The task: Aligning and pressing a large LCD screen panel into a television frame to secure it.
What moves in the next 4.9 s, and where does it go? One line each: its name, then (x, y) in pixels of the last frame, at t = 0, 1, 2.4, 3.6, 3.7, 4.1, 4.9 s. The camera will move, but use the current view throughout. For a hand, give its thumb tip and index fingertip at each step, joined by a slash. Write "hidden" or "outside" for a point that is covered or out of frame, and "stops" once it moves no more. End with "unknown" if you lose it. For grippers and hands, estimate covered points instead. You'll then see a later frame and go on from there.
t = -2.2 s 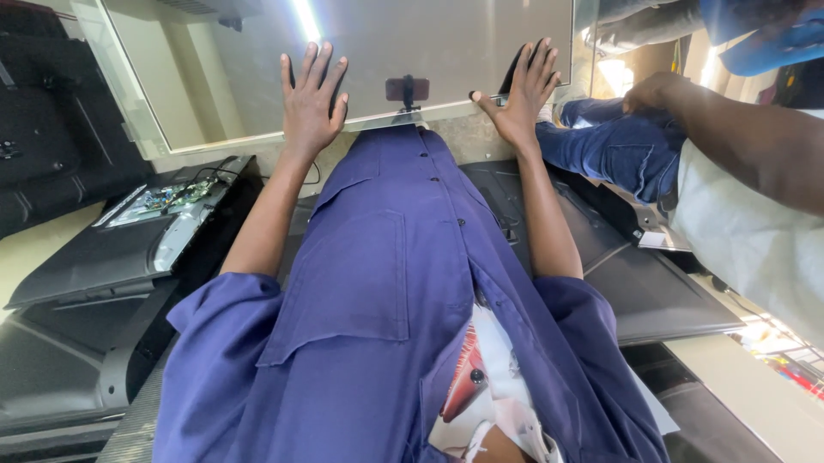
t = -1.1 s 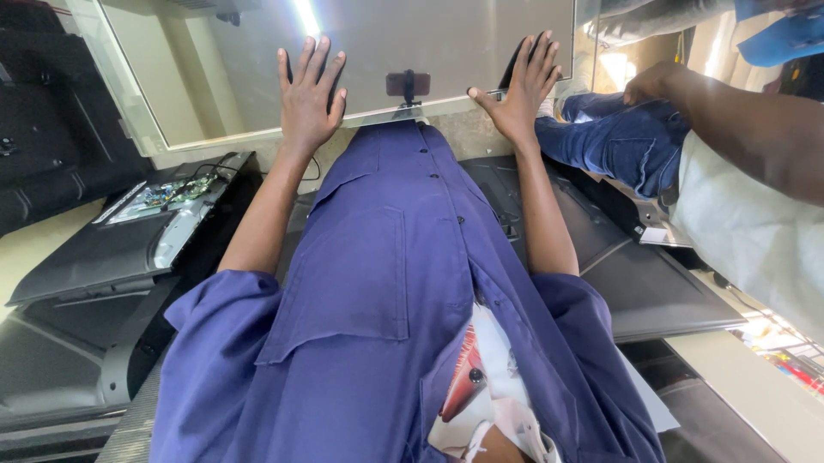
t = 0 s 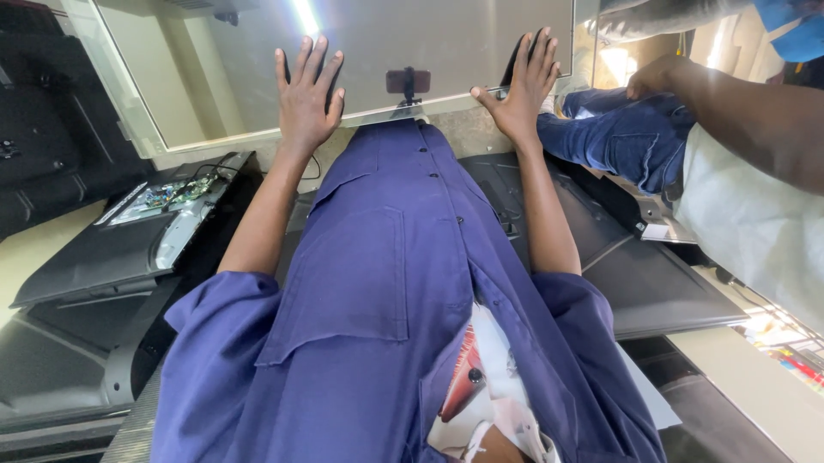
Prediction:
right hand: (470, 89)/(530, 33) (473, 88)/(527, 33) (473, 86)/(531, 32) (486, 90)/(531, 31) (488, 90)/(530, 33) (491, 87)/(531, 33) (475, 87)/(530, 32)

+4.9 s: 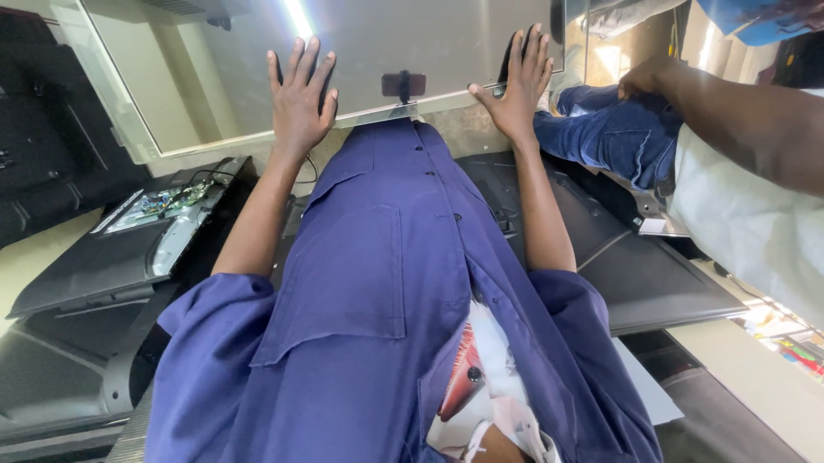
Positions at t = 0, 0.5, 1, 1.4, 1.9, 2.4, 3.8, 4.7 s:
right hand: (467, 86)/(521, 29) (470, 83)/(523, 29) (479, 82)/(522, 31) (491, 85)/(521, 32) (486, 78)/(523, 33) (484, 76)/(521, 31) (502, 110)/(494, 102) (475, 84)/(548, 28)

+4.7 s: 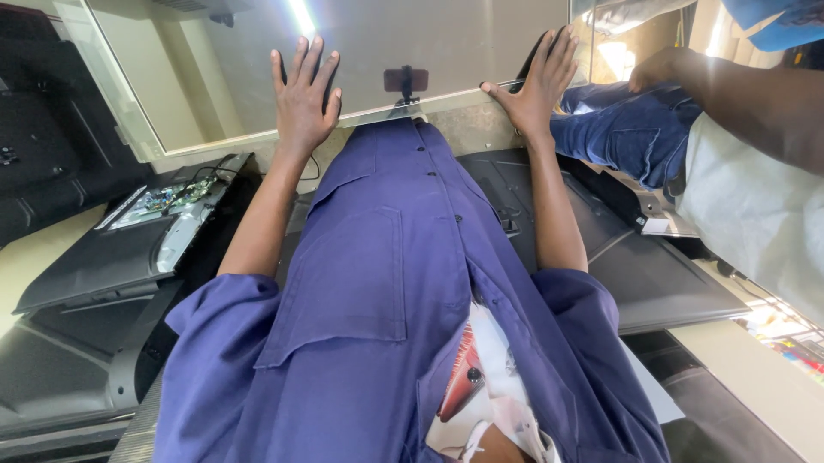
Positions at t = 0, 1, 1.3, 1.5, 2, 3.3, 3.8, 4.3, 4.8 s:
right hand: (479, 85)/(553, 30) (492, 81)/(554, 29) (495, 84)/(553, 29) (489, 81)/(554, 30) (490, 80)/(553, 30) (506, 82)/(554, 30) (510, 82)/(554, 30) (472, 153)/(471, 115) (465, 164)/(461, 125)

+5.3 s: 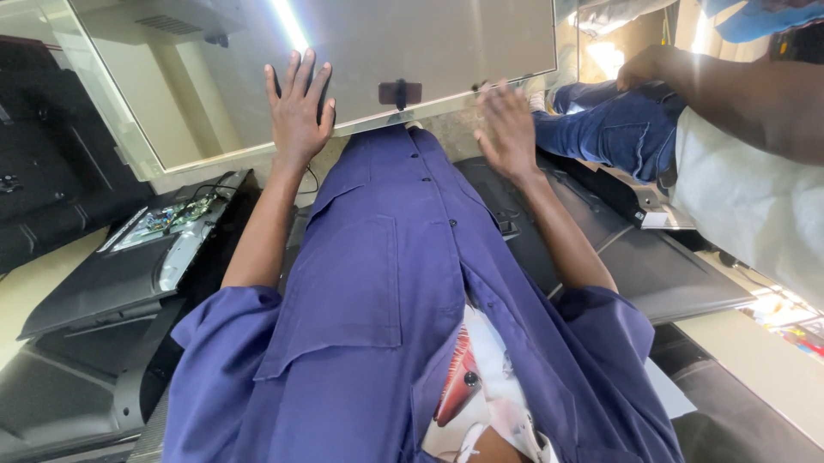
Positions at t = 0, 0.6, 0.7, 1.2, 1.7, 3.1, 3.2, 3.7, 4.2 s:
right hand: (476, 128)/(478, 95) (483, 86)/(542, 29) (490, 84)/(542, 29) (492, 85)/(542, 29) (493, 83)/(541, 29) (489, 83)/(541, 29) (495, 84)/(541, 30) (495, 83)/(540, 31) (488, 80)/(542, 29)

